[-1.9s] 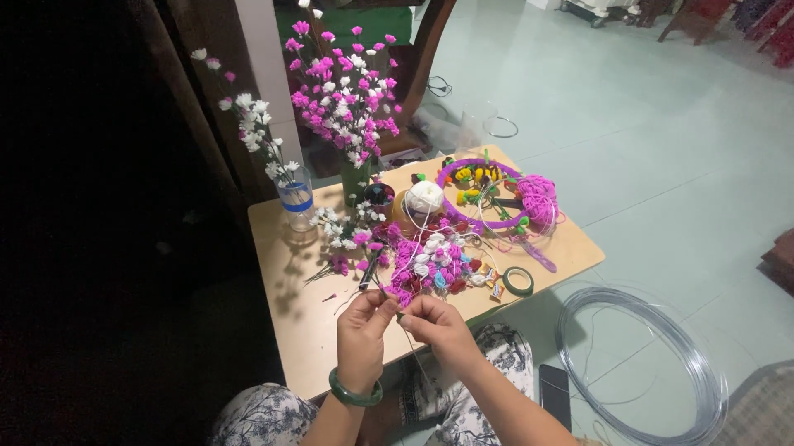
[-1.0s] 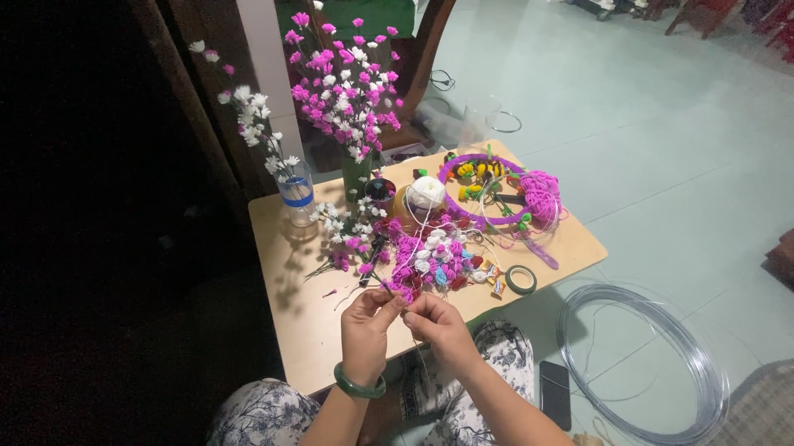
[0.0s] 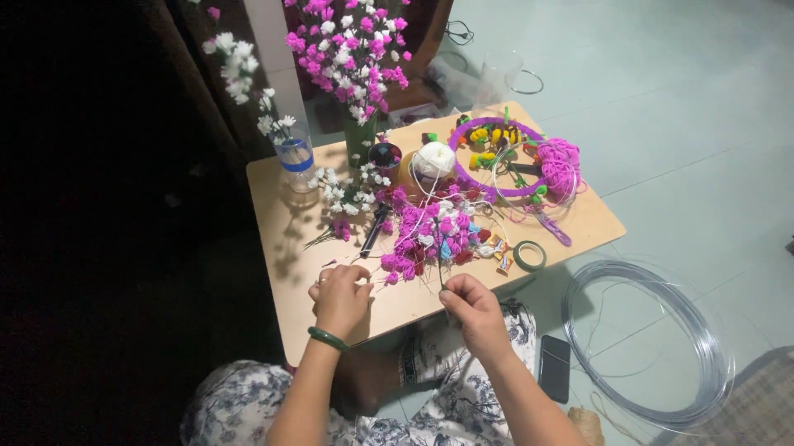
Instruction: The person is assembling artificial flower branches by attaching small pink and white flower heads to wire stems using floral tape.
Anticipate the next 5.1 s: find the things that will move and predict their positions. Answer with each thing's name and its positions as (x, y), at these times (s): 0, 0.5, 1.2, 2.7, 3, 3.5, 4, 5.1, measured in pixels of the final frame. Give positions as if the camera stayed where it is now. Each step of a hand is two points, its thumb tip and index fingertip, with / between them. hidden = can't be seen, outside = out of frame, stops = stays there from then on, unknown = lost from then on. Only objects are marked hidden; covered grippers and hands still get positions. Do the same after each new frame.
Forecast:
wire branch with pink flowers: (440, 273) (493, 256) (452, 267) (399, 263) (400, 263) (403, 263) (406, 256) (394, 249)
small pink flower sprig: (336, 232) (336, 232) hidden (390, 261) (391, 259) (395, 255) (397, 250) hidden
left hand: (371, 287)/(369, 279) (303, 253)/(302, 219) (324, 232)/(323, 235) (392, 279)/(393, 270) (396, 279)/(395, 272) (397, 273)/(398, 267) stops
right hand: (440, 293)/(443, 295) (483, 279)/(489, 281) (455, 293)/(454, 291) (407, 285)/(406, 287) (407, 286)/(407, 290) (409, 288)/(409, 290) (413, 283)/(410, 284) (407, 287)/(408, 287)

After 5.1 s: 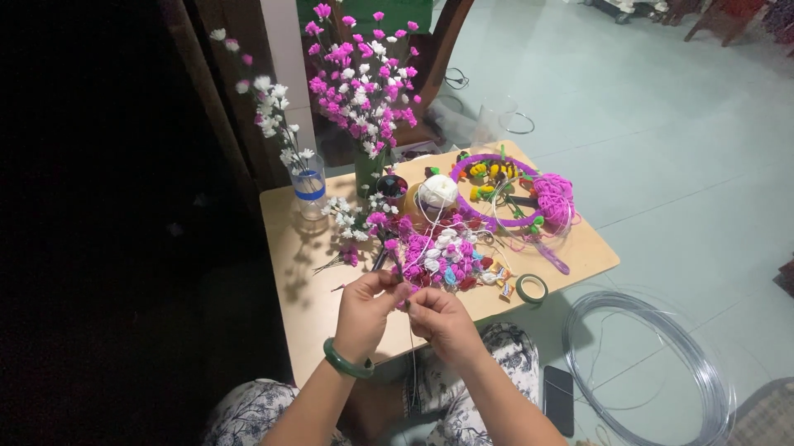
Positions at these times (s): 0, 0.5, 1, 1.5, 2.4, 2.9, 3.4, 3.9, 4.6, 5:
wire branch with pink flowers: (401, 273) (404, 268) (402, 278) (403, 277) (420, 270) (411, 270) stops
left hand: (403, 290)/(401, 285) (410, 282)/(406, 278) (411, 287)/(403, 286) (415, 311)/(411, 306) (426, 293)/(421, 280) (420, 283)/(417, 286) (412, 282)/(412, 281) (429, 287)/(421, 284) (418, 284)/(426, 280) (421, 286)/(418, 282)
right hand: (413, 309)/(414, 309) (419, 299)/(418, 304) (412, 305)/(411, 309) (424, 322)/(414, 314) (431, 298)/(427, 302) (426, 303)/(429, 299) (418, 302)/(417, 308) (425, 296)/(425, 304) (418, 300)/(419, 305) (416, 298)/(417, 304)

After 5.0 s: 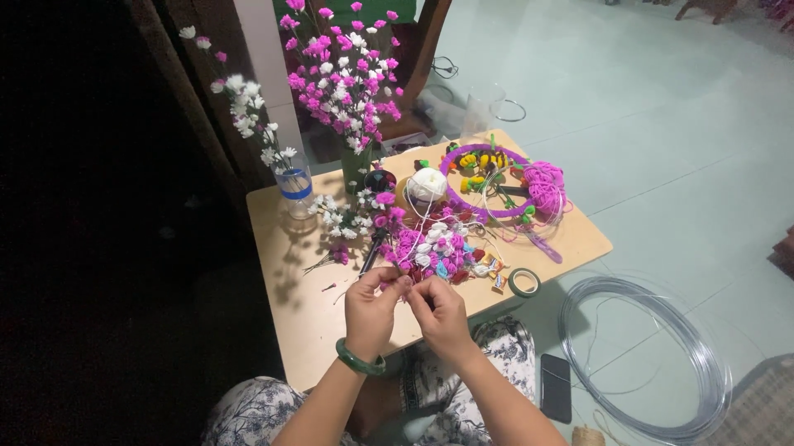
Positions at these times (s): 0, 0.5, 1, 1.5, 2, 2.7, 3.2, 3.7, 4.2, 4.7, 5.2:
wire branch with pink flowers: (399, 264) (393, 264) (391, 264) (387, 272) (406, 271) (389, 277) (383, 283) (392, 288) (391, 288) (389, 283) (374, 285)
tiny pink flower bud: (329, 287) (329, 287) (329, 287) (326, 286) (325, 286) (361, 282) (380, 299) (388, 301) hidden hidden hidden
left hand: (411, 281)/(408, 277) (398, 282)/(407, 274) (396, 282)/(396, 273) (379, 287)/(378, 258) (324, 292)/(319, 288) (363, 289)/(356, 280) (384, 302)/(385, 294) (392, 310)/(392, 300) (389, 314)/(386, 306) (384, 312)/(389, 303) (382, 303)/(379, 304)
right hand: (407, 293)/(408, 299) (403, 295)/(407, 301) (396, 297)/(401, 302) (398, 297)/(398, 299) (409, 295)/(410, 298) (393, 301)/(393, 302) (387, 305)/(388, 307) (390, 306)/(395, 308) (397, 308)/(402, 309) (401, 303)/(399, 308) (394, 308)/(388, 304)

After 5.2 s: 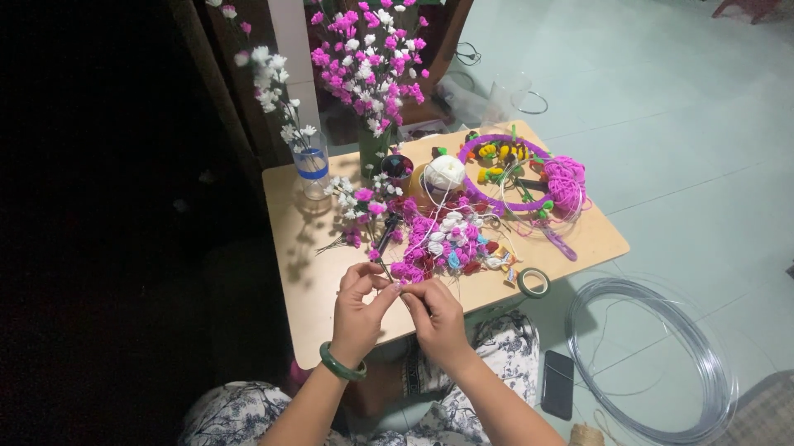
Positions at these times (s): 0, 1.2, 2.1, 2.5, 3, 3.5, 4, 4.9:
wire branch with pink flowers: (388, 273) (391, 268) (410, 266) (409, 262) (396, 265) (397, 265) (388, 272) (390, 264)
small pink flower sprig: (349, 239) (349, 239) (349, 240) (392, 258) (387, 262) (380, 260) stops
left hand: (396, 291)/(392, 292) (397, 296)/(393, 268) (337, 249)/(338, 254) (396, 281)/(397, 272) (398, 286)/(395, 276) (390, 277)/(394, 273) (392, 287)/(395, 273) (395, 278)/(394, 272)

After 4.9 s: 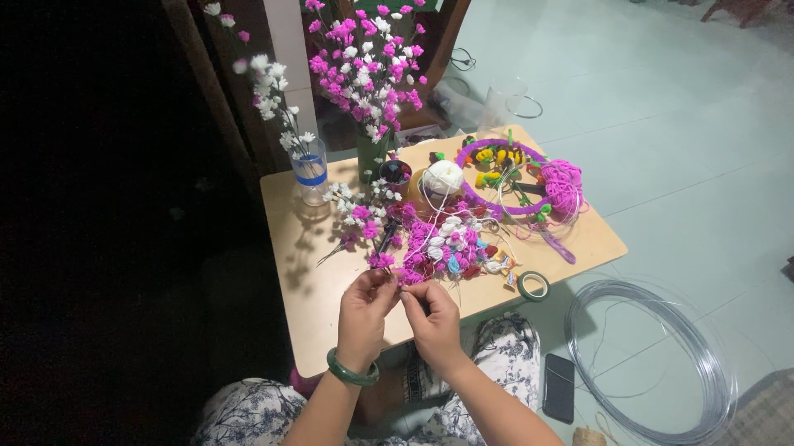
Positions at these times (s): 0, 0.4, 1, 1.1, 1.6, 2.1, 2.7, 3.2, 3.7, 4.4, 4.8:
left hand: (393, 284)/(391, 278) (389, 282)/(389, 275) (406, 295)/(403, 275) (404, 291)/(404, 282) (392, 279)/(391, 273) (394, 282)/(395, 266) (396, 280)/(396, 272) (394, 283)/(398, 268) (394, 283)/(398, 275) (398, 289)/(397, 287) (409, 295)/(402, 286)

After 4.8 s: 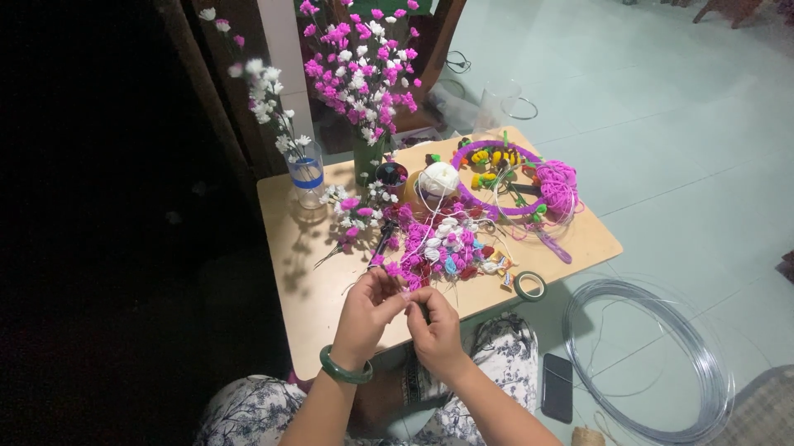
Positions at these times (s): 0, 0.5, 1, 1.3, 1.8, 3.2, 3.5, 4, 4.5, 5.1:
wire branch with pink flowers: (386, 271) (389, 270) (393, 271) (389, 272) (390, 274) (457, 266) (456, 267) (456, 279) (463, 268) (453, 272)
left hand: (406, 298)/(398, 288) (410, 294)/(407, 289) (403, 291)/(401, 290) (402, 293)/(398, 294) (403, 299)/(401, 294) (439, 300)/(438, 287) (439, 301)/(441, 288) (431, 315)/(434, 313) (440, 302)/(439, 289) (432, 305)/(436, 295)
right hand: (411, 307)/(405, 301) (415, 303)/(414, 295) (410, 301)/(414, 290) (409, 304)/(411, 295) (411, 305)/(406, 301) (445, 291)/(444, 287) (444, 292)/(442, 288) (445, 308)/(438, 292) (446, 292)/(451, 288) (442, 297)/(446, 294)

